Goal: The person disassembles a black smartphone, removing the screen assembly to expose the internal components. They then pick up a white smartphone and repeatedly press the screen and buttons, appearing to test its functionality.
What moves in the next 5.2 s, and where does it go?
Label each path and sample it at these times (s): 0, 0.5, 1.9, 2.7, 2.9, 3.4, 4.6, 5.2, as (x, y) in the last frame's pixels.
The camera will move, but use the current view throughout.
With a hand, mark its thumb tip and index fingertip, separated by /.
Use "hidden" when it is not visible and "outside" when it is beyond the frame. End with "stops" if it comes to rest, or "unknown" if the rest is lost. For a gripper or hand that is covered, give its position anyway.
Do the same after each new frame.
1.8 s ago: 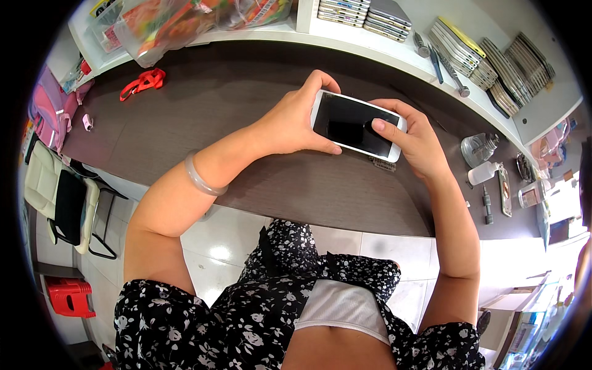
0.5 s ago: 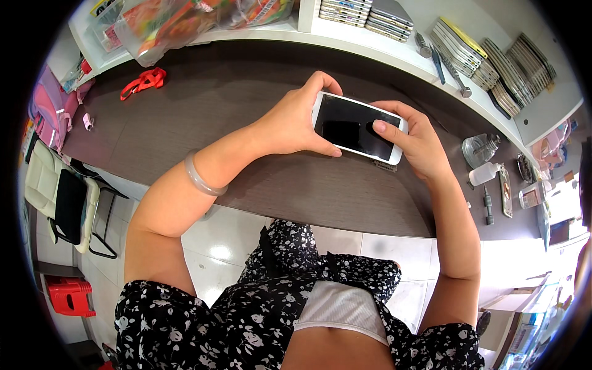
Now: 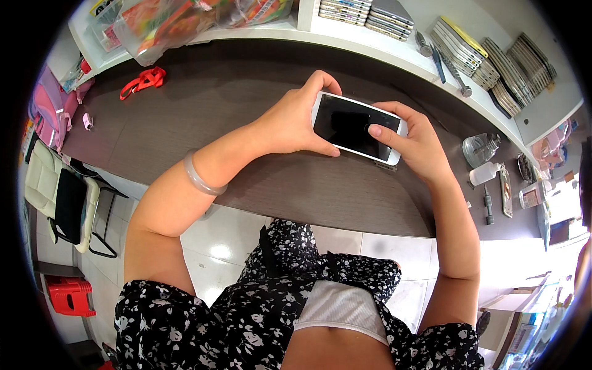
right hand: (370, 129)/(369, 113) (365, 137)/(369, 120) (366, 127)/(368, 121) (370, 121)/(367, 119) (374, 118)/(368, 119) (376, 115)/(368, 121) (363, 131)/(366, 125) (363, 132)/(367, 124)

